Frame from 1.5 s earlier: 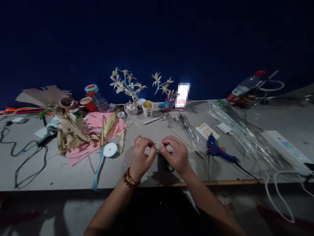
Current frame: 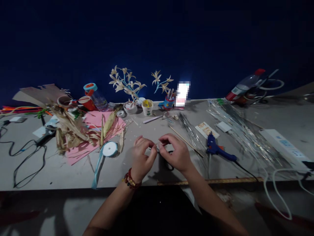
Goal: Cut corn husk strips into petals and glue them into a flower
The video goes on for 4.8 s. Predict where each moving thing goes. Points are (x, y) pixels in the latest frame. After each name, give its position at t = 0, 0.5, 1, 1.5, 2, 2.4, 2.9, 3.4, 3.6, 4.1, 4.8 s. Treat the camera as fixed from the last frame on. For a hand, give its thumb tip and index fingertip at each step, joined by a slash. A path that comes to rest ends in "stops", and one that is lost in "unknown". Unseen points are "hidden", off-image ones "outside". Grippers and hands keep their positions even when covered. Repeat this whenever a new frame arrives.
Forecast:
black-handled scissors: (167, 163) (167, 163) (167, 163) (167, 163) (167, 163) (167, 163) (165, 156) (166, 157) (167, 157) (170, 152) (169, 161)
small corn husk petal: (158, 146) (158, 146) (159, 149) (163, 155) (157, 155) (155, 153) (152, 149) (147, 143) (147, 143) (148, 144) (150, 146)
left hand: (154, 146)/(155, 150) (154, 147)/(155, 151) (154, 147)/(155, 152) (157, 156)/(164, 155) (154, 151)/(153, 153) (156, 156)/(154, 155) (153, 151)/(152, 151) (150, 146)/(148, 148) (149, 145)/(147, 147) (149, 145)/(148, 147) (153, 148)/(151, 148)
right hand: (162, 144)/(161, 143) (162, 145)/(162, 145) (164, 145)/(164, 149) (166, 151)/(166, 155) (160, 158)/(160, 156) (158, 157)/(160, 157) (168, 157)/(167, 155) (176, 159)/(175, 159) (175, 161)/(175, 159) (172, 157)/(172, 155) (168, 172)/(172, 166)

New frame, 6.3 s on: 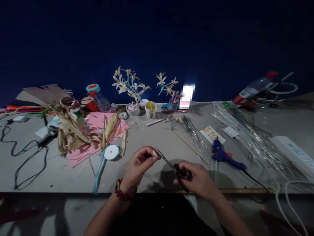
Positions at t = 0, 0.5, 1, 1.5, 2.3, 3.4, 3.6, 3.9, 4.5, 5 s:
black-handled scissors: (175, 170) (172, 152) (172, 152) (178, 149) (175, 161) (171, 164) stops
small corn husk petal: (155, 154) (162, 162) (163, 163) (163, 158) (155, 151) (154, 154) stops
left hand: (157, 157)/(155, 157) (161, 162)/(160, 163) (161, 162)/(161, 164) (162, 159)/(160, 156) (156, 154)/(154, 155) (157, 157)/(153, 157) stops
right hand: (173, 180)/(182, 179) (163, 165)/(168, 152) (164, 165)/(170, 154) (165, 160)/(172, 152) (171, 170)/(176, 165) (172, 171)/(177, 165) stops

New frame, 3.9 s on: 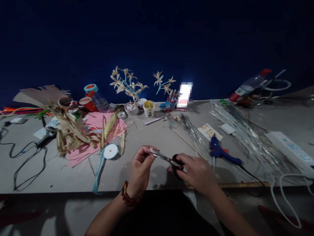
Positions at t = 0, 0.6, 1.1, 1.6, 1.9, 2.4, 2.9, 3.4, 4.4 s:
black-handled scissors: (170, 161) (170, 161) (170, 161) (170, 161) (170, 161) (175, 156) (169, 153) (169, 165) (169, 165)
right hand: (172, 166)/(176, 163) (172, 167)/(176, 163) (172, 167)/(176, 163) (172, 166)/(177, 163) (173, 166)/(176, 163) (172, 163)/(180, 166) (175, 158)/(175, 155) (166, 175)/(170, 163) (168, 174)/(171, 162)

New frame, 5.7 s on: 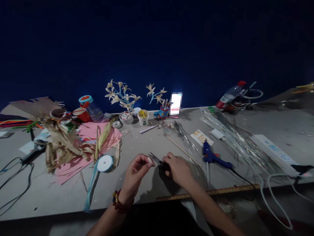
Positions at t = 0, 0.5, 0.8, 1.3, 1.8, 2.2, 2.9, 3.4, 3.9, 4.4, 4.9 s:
wide corn husk strip: (117, 154) (117, 154) (117, 154) (117, 154) (117, 154) (117, 154) (117, 154) (124, 148) (145, 155) (132, 162) (138, 163)
thin corn husk sliver: hidden hidden hidden hidden hidden hidden (138, 160) (139, 173) hidden hidden hidden
left hand: (151, 163)/(149, 165) (152, 134)/(153, 135) (153, 128)/(150, 125) (138, 137)/(141, 136) (120, 170)/(123, 166) (116, 156)/(116, 157) (137, 156)/(136, 153) (123, 158)/(121, 159) (138, 167)/(139, 169) (133, 163)/(132, 166) (140, 166)/(138, 167)
right hand: (167, 170)/(165, 164) (167, 172)/(165, 166) (166, 171)/(164, 166) (167, 171)/(164, 166) (166, 168)/(164, 164) (165, 168)/(164, 164) (141, 169)/(140, 163) (144, 174)/(143, 174) (142, 162)/(144, 163) (142, 166)/(141, 165) (140, 167)/(143, 170)

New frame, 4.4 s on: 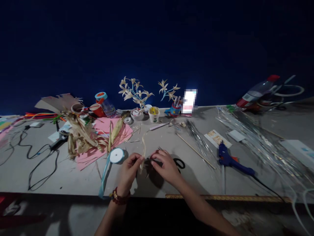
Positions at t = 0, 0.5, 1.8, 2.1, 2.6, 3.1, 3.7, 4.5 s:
wide corn husk strip: (143, 156) (149, 158) (152, 165) (153, 161) (129, 146) (131, 142) stops
narrow corn husk strip: hidden hidden hidden hidden (195, 166) (180, 154) (163, 153) (174, 151)
wooden skewer: (196, 151) (196, 151) (196, 151) (196, 151) (196, 151) (196, 151) (193, 149) (165, 161)
left hand: (143, 157)/(143, 161) (150, 161)/(148, 161) (151, 165)/(151, 168) (151, 165)/(152, 166) (128, 146)/(129, 147) (167, 164)/(167, 164) (162, 163)/(159, 163) (165, 163)/(163, 164)
right hand: (152, 162)/(151, 160) (150, 162)/(153, 165) (155, 165)/(155, 166) (156, 165)/(156, 165) (192, 159)/(195, 162) (178, 156)/(182, 160) (196, 151)/(195, 152) (165, 162)/(166, 169)

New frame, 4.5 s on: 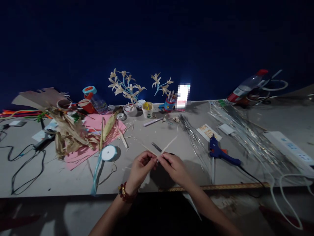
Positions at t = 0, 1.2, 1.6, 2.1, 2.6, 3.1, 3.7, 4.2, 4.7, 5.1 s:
narrow corn husk strip: (167, 147) (160, 162) (155, 167) (158, 165) (156, 170) (156, 169) (157, 171) (154, 170) (156, 171) (161, 167)
wooden skewer: (158, 157) (165, 161) (154, 166) (156, 168) (156, 168) (154, 167) (161, 169) (154, 167) (163, 168) (176, 163)
left hand: (158, 158)/(156, 160) (153, 165)/(151, 169) (155, 167)/(153, 172) (154, 167)/(151, 172) (154, 170)/(152, 175) (153, 168)/(151, 172) (151, 170)/(150, 175) (151, 168)/(150, 172) (149, 170)/(147, 175) (148, 167)/(146, 170)
right hand: (158, 158)/(159, 165) (166, 157)/(168, 176) (156, 164)/(159, 179) (156, 168)/(159, 179) (158, 167)/(168, 184) (156, 168)/(161, 181) (163, 167)/(174, 185) (155, 169)/(160, 182) (165, 165)/(175, 185) (178, 162)/(188, 182)

